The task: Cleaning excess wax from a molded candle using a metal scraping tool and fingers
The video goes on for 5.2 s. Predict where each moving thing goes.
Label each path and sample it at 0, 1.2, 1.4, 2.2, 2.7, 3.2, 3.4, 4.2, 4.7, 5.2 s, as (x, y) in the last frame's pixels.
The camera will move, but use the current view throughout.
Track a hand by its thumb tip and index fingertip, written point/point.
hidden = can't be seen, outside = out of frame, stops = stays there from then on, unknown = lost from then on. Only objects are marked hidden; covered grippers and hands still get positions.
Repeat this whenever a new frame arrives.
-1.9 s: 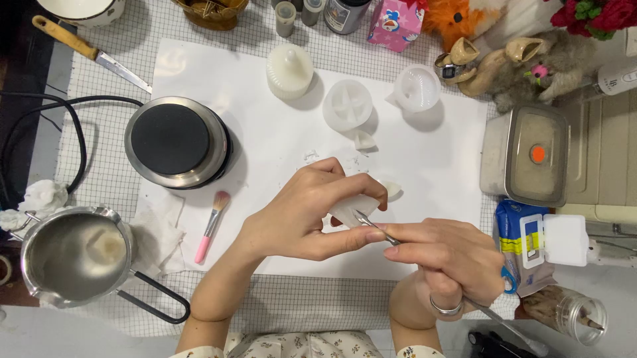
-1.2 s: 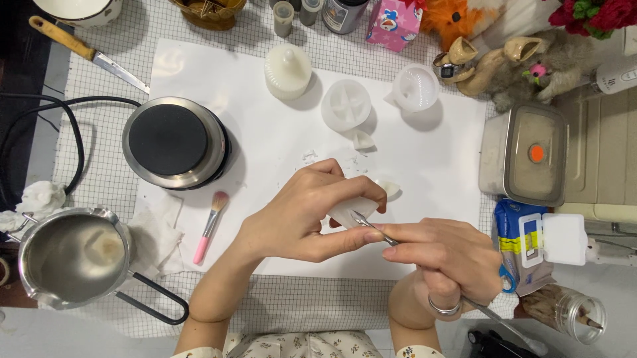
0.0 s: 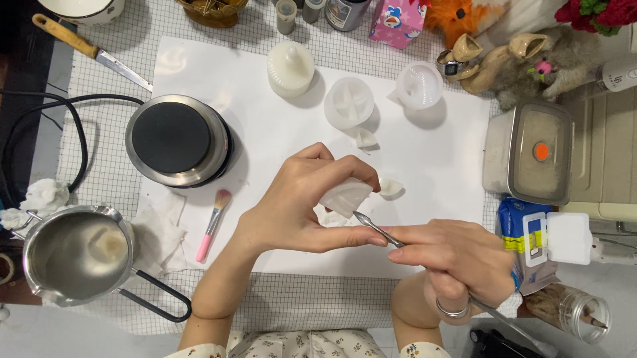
white wedge-shaped wax candle piece: (345, 197) (348, 201) (347, 201) (349, 207) (349, 207) (351, 205) (360, 190) (348, 191) (347, 199) (346, 206)
long metal scraping tool: (451, 283) (448, 278) (447, 276) (446, 273) (445, 273) (442, 271) (432, 264) (437, 291) stops
left hand: (383, 241)/(373, 191) (382, 238)/(374, 195) (382, 237)/(376, 196) (378, 230)/(379, 200) (377, 227)/(379, 200) (376, 226)/(381, 197) (378, 214)/(382, 178) (391, 242)/(375, 174) (389, 239)/(379, 189) (382, 238)/(375, 201)
right hand: (439, 254)/(396, 254) (437, 258)/(393, 252) (439, 259)/(391, 252) (445, 261)/(392, 253) (443, 257)/(390, 251) (439, 253)/(388, 250) (427, 245)/(384, 238) (432, 272)/(393, 256) (430, 264)/(390, 255) (424, 260)/(386, 258)

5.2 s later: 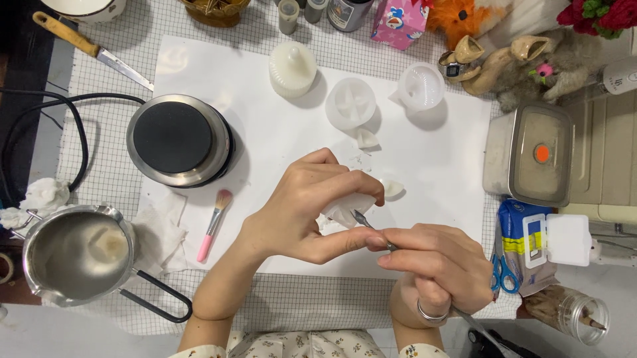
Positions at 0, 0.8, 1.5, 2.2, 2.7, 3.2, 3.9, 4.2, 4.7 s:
left hand: (384, 241)/(376, 203) (382, 241)/(378, 211) (389, 245)/(371, 186) (387, 244)/(373, 205) (383, 240)/(374, 208) (378, 242)/(368, 217) (382, 238)/(367, 198) (385, 236)/(367, 193) (379, 235)/(363, 210)

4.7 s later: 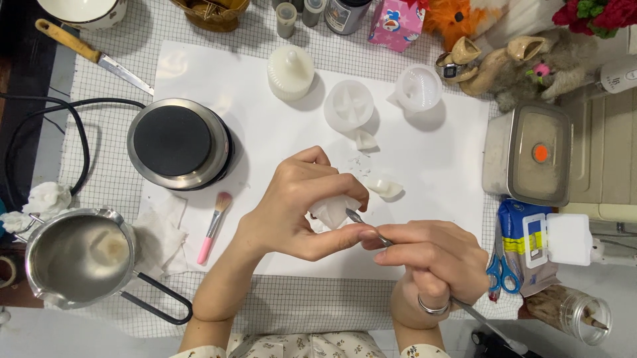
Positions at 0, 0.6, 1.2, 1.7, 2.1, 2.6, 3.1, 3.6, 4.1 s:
white wedge-shaped wax candle piece: (333, 211) (333, 219) (340, 215) (342, 222) (344, 200) (344, 197) (344, 196) (349, 181) (343, 184)
long metal scraping tool: (434, 283) (438, 282) (445, 278) (437, 267) (454, 260) (447, 260) (450, 264) (450, 269) (438, 279)
left hand: (376, 235)/(360, 210) (374, 239)/(358, 226) (381, 236)/(364, 216) (375, 232)/(371, 228) (383, 255)/(366, 193) (350, 227)/(369, 189) (355, 220)/(370, 188) (354, 195)/(373, 159) (348, 197)/(376, 159)
right hand: (426, 268)/(379, 258) (437, 276)/(383, 261) (442, 266)/(388, 256) (429, 254)/(382, 254) (452, 258)/(400, 250) (441, 247)/(395, 241) (443, 264)/(394, 249) (447, 249)/(403, 242) (441, 270)/(388, 246)

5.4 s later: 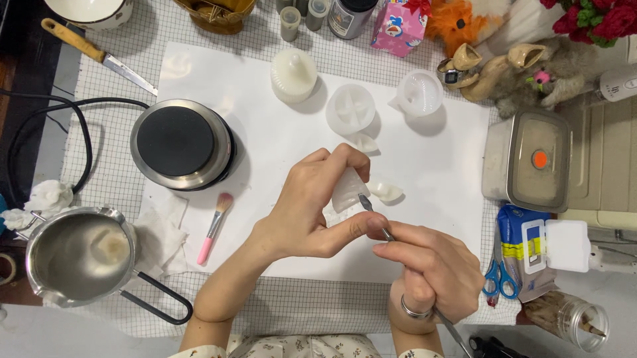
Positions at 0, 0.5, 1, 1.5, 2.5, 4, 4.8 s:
white wedge-shaped wax candle piece: (348, 191) (350, 195) (352, 196) (352, 196) (353, 198) (345, 181) (360, 160)
long metal scraping tool: (419, 281) (418, 278) (415, 278) (414, 276) (409, 269) (423, 265) (420, 268)
left hand: (383, 222)/(363, 180) (381, 215)/(365, 186) (380, 209)/(366, 191) (380, 207)/(366, 190) (380, 204)/(369, 192) (335, 175)/(358, 174) (352, 167)/(378, 136)
right hand: (430, 274)/(379, 248) (426, 269)/(379, 243) (424, 268)/(377, 241) (419, 259)/(377, 241) (415, 254)/(376, 236) (432, 273)/(397, 235) (422, 247)/(381, 231)

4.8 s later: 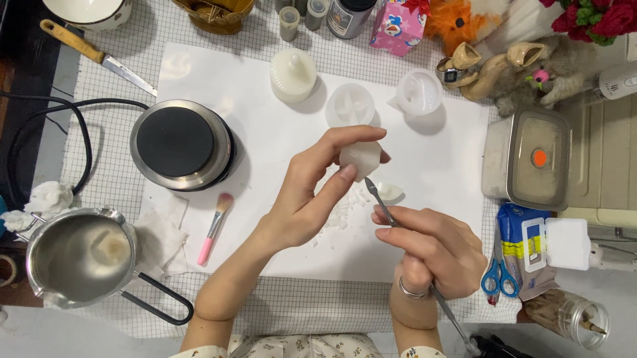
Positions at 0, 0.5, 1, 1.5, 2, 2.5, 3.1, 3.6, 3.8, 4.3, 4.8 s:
white wedge-shaped wax candle piece: (360, 159) (338, 180) (360, 176) (364, 181) (365, 185) (363, 181) (362, 179) (358, 176) (356, 177) stops
long metal scraping tool: (421, 266) (419, 277) (434, 284) (432, 291) (426, 287) (422, 281) (420, 277) (413, 275) (411, 274) (403, 269) (404, 268)
left hand: (353, 166)/(378, 135) (383, 187)/(382, 167) (382, 210)/(400, 152) (388, 246)/(400, 163) (388, 248)/(397, 163) (386, 238)/(393, 159) (388, 231)/(388, 155) (382, 229)/(384, 150) (379, 225)/(381, 149) (368, 219)/(373, 145) (367, 217)/(374, 148)
right hand: (423, 246)/(382, 230) (399, 269)/(386, 243) (424, 268)/(397, 250) (427, 271)/(395, 262) (422, 266)/(388, 260) (416, 266)/(384, 253) (413, 277)/(381, 245) (403, 273)/(373, 240) (399, 273)/(369, 238) (391, 273)/(363, 234) (388, 273)/(363, 235)

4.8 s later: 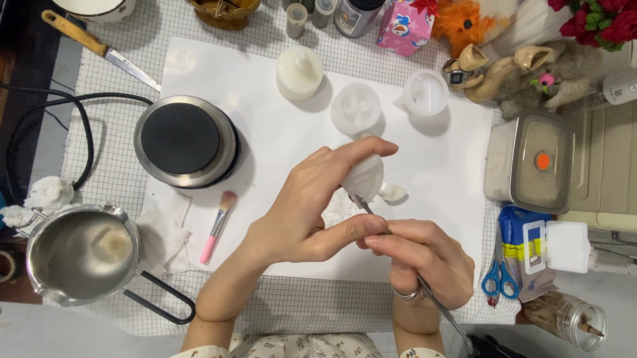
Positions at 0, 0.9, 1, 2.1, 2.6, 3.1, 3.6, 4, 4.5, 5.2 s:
white wedge-shaped wax candle piece: (363, 178) (370, 185) (371, 185) (371, 180) (372, 209) (365, 205) (365, 197) (357, 196) (354, 184) (353, 184)
long metal scraping tool: (414, 271) (414, 270) (414, 271) (424, 261) (467, 261) (455, 263) (449, 265) (435, 262) (456, 256) (488, 263)
left hand: (379, 220)/(386, 150) (379, 218)/(392, 159) (380, 218)/(394, 162) (384, 208)/(393, 152) (392, 247)/(408, 191) (399, 248)/(379, 202) (406, 240)/(381, 196) (396, 235)/(374, 199) (391, 222)/(378, 176) (395, 208)/(377, 175)
right hand: (398, 277)/(372, 238) (389, 265)/(375, 236) (392, 269)/(376, 238) (405, 255)/(375, 230) (440, 247)/(431, 230) (419, 249)/(413, 248) (413, 253)/(409, 243) (418, 277)/(401, 246) (422, 242)/(430, 229) (469, 255)/(459, 241)

